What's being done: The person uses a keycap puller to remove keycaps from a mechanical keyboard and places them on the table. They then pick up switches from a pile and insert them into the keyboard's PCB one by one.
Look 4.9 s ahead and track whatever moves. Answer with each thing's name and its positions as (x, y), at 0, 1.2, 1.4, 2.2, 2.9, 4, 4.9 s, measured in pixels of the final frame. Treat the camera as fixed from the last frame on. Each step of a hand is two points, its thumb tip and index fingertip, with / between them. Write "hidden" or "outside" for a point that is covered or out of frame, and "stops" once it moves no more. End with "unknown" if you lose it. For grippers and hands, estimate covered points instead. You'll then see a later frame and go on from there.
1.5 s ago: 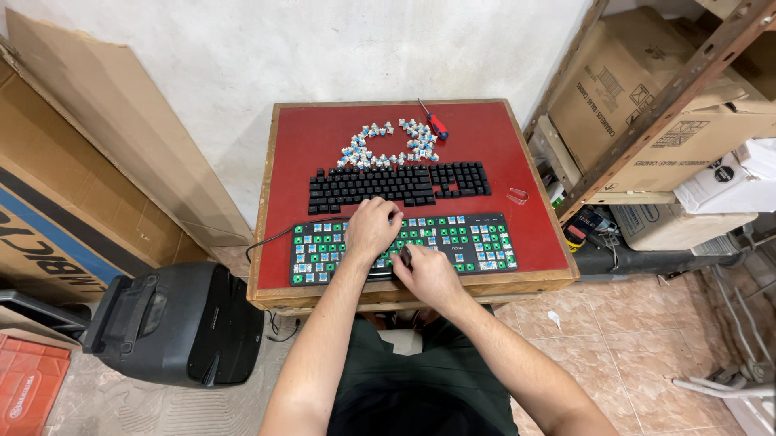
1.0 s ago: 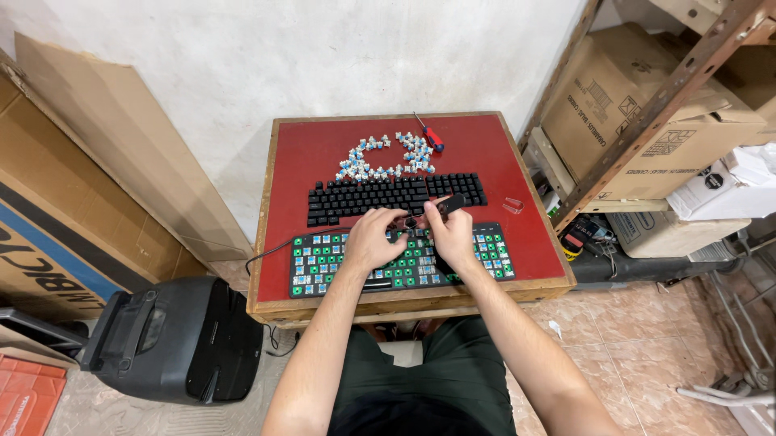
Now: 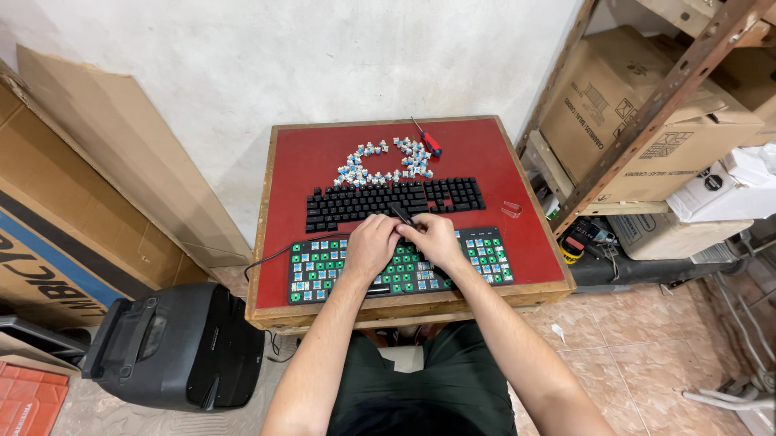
black-handled wire keycap puller: (403, 217) (424, 200) (428, 198) (428, 199) (427, 198) (379, 286) (398, 270)
black spacebar keycap: (376, 288) (376, 288) (376, 288) (376, 288) (376, 288) (352, 287) (361, 290)
left hand: (399, 232)/(399, 227) (381, 171)/(380, 165) (378, 162)/(376, 152) (396, 217)/(397, 212) (396, 217)/(392, 215) (339, 295)/(335, 277) (341, 279)/(339, 268)
right hand: (399, 228)/(407, 224) (416, 216)/(422, 206) (419, 217)/(425, 204) (416, 220)/(427, 214) (416, 216)/(427, 214) (387, 288)/(384, 275) (394, 275)/(386, 263)

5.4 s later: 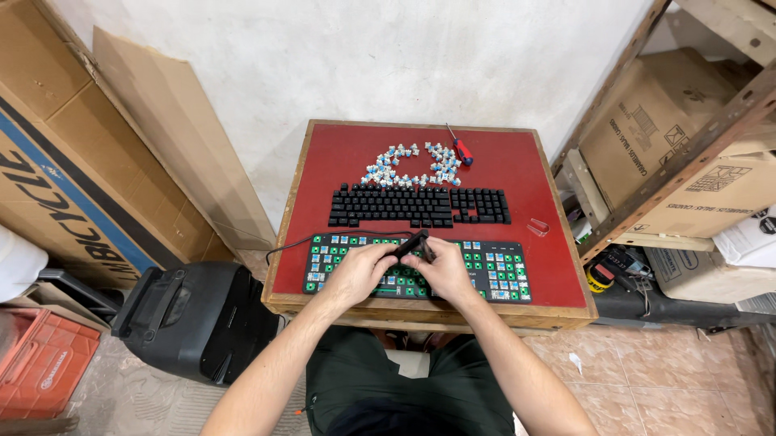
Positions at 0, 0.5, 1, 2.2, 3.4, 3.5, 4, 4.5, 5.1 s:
black-handled wire keycap puller: (426, 252) (442, 231) (460, 224) (485, 217) (459, 202) (459, 201) (427, 162) (426, 135) (539, 224)
black spacebar keycap: (407, 246) (392, 217) (388, 210) (384, 222) stops
left hand: (392, 258)/(400, 249) (378, 224)/(381, 214) (374, 221)/(376, 212) (322, 197)/(323, 196) (314, 214)/(318, 217) (315, 214)/(318, 217) (319, 215)/(319, 219) (321, 216)/(320, 219) (435, 254)/(432, 241)
right hand: (403, 259)/(409, 254) (423, 236)/(429, 229) (433, 234)/(440, 232) (456, 220)/(454, 222) (457, 210)/(457, 217) (458, 209)/(457, 217) (419, 173)/(423, 182) (433, 152)/(432, 162) (532, 246)/(541, 238)

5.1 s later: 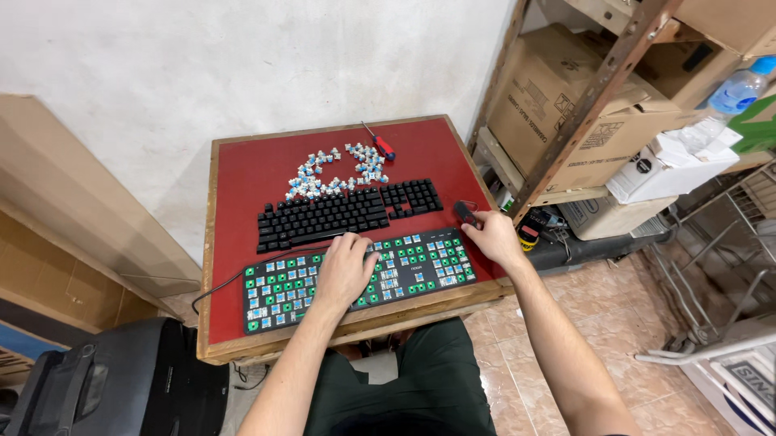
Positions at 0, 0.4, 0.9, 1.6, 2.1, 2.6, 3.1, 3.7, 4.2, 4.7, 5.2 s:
small metal switch puller: (464, 208) (464, 208) (451, 204) (423, 229) (425, 226) (367, 174) (388, 194) (418, 223) (417, 236) (422, 232) (413, 227)
blue and white key switch: hidden hidden hidden hidden (417, 229) (361, 176) hidden hidden hidden hidden hidden
left hand: (377, 257)/(370, 245) (381, 263)/(374, 245) (412, 262)/(407, 246) (413, 260)/(408, 247) (413, 262)/(408, 248) (412, 261)/(406, 249) (409, 263)/(405, 249) (413, 263)/(402, 248) (414, 264)/(401, 252) (413, 259)/(402, 249) (392, 217)/(404, 227)
right hand: (464, 228)/(470, 218) (470, 218)/(482, 216) (453, 213)/(454, 200) (426, 241)/(417, 232) (425, 233)/(418, 221) (365, 183)/(364, 171) (349, 170)/(346, 160) (418, 232)/(412, 216) (418, 243)/(413, 232) (424, 239)/(416, 227) (421, 239)/(412, 223)

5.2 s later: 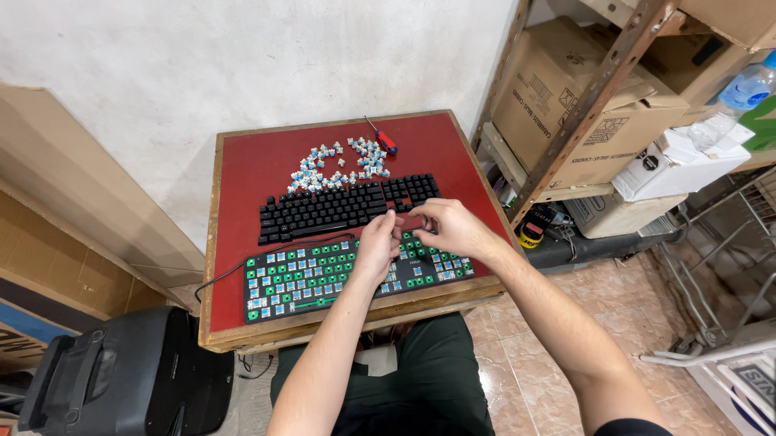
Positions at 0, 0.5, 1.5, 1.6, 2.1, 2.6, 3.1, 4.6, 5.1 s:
small metal switch puller: (411, 220) (443, 237) (443, 242) (443, 241) (438, 235) (444, 224) (428, 223) stops
handful of blue and white key switches: (398, 222) hidden hidden hidden hidden hidden (414, 227) stops
left hand: (391, 210)/(403, 220) (431, 255)/(420, 240) (431, 256)/(420, 241) (432, 255)/(420, 241) (431, 255)/(420, 240) (421, 230)/(413, 226) (416, 217)/(422, 226) (405, 211)/(421, 220) (409, 205)/(418, 222)
right hand: (418, 233)/(410, 216) (443, 244)/(436, 230) (442, 246)/(437, 233) (442, 245)/(436, 232) (439, 242)/(434, 233) (444, 231)/(437, 215) (431, 230)/(424, 213) (434, 226)/(427, 211) (439, 231)/(432, 215)

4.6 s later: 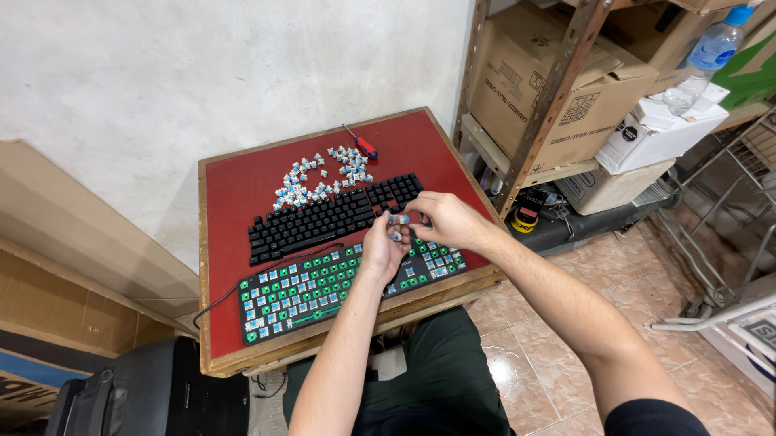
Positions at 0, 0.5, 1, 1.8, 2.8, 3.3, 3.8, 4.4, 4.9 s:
small metal switch puller: (413, 219) (412, 219) (438, 237) (443, 235) (454, 250) (452, 249) (456, 253) (451, 254) (450, 243)
left hand: (387, 212)/(404, 220) (389, 207)/(401, 222) (417, 227)/(412, 238) (413, 223)/(410, 234) (420, 224)/(421, 233) stops
right hand: (415, 224)/(406, 210) (420, 229)/(412, 213) (441, 244)/(433, 231) (440, 239)/(433, 227) (458, 259)/(453, 247) (455, 258)/(450, 247) (458, 261)/(453, 251) (456, 262)/(453, 252) (450, 249)/(443, 236)

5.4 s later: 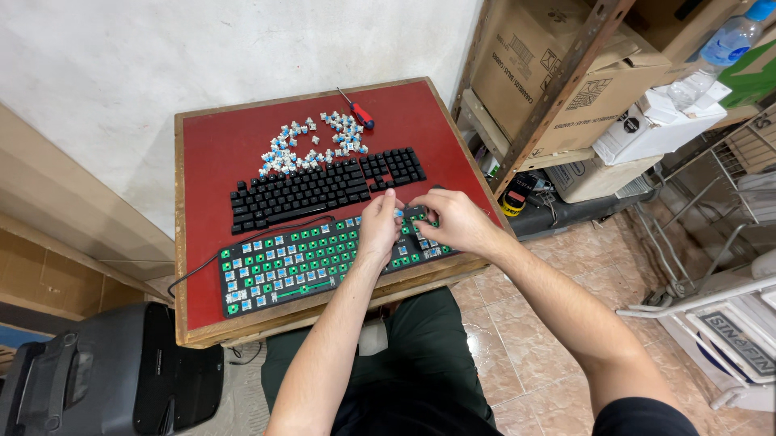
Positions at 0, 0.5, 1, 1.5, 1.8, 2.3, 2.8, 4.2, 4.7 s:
small metal switch puller: (415, 214) (429, 232) (429, 234) (422, 215) (424, 216) (442, 237) (445, 236) (442, 250) (431, 216)
left hand: (390, 189)/(404, 205) (390, 194)/(402, 217) (377, 189)/(398, 213) (380, 189)/(408, 203) (403, 198)/(406, 208) (417, 207)/(416, 216) (411, 202)/(413, 214) (411, 205)/(412, 218) (414, 205)/(415, 226)
right hand: (418, 223)/(410, 204) (432, 239)/(428, 228) (432, 241)/(428, 230) (422, 221)/(412, 205) (426, 225)/(418, 206) (444, 247)/(439, 233) (445, 240)/(437, 228) (443, 258)/(436, 245) (432, 224)/(422, 207)

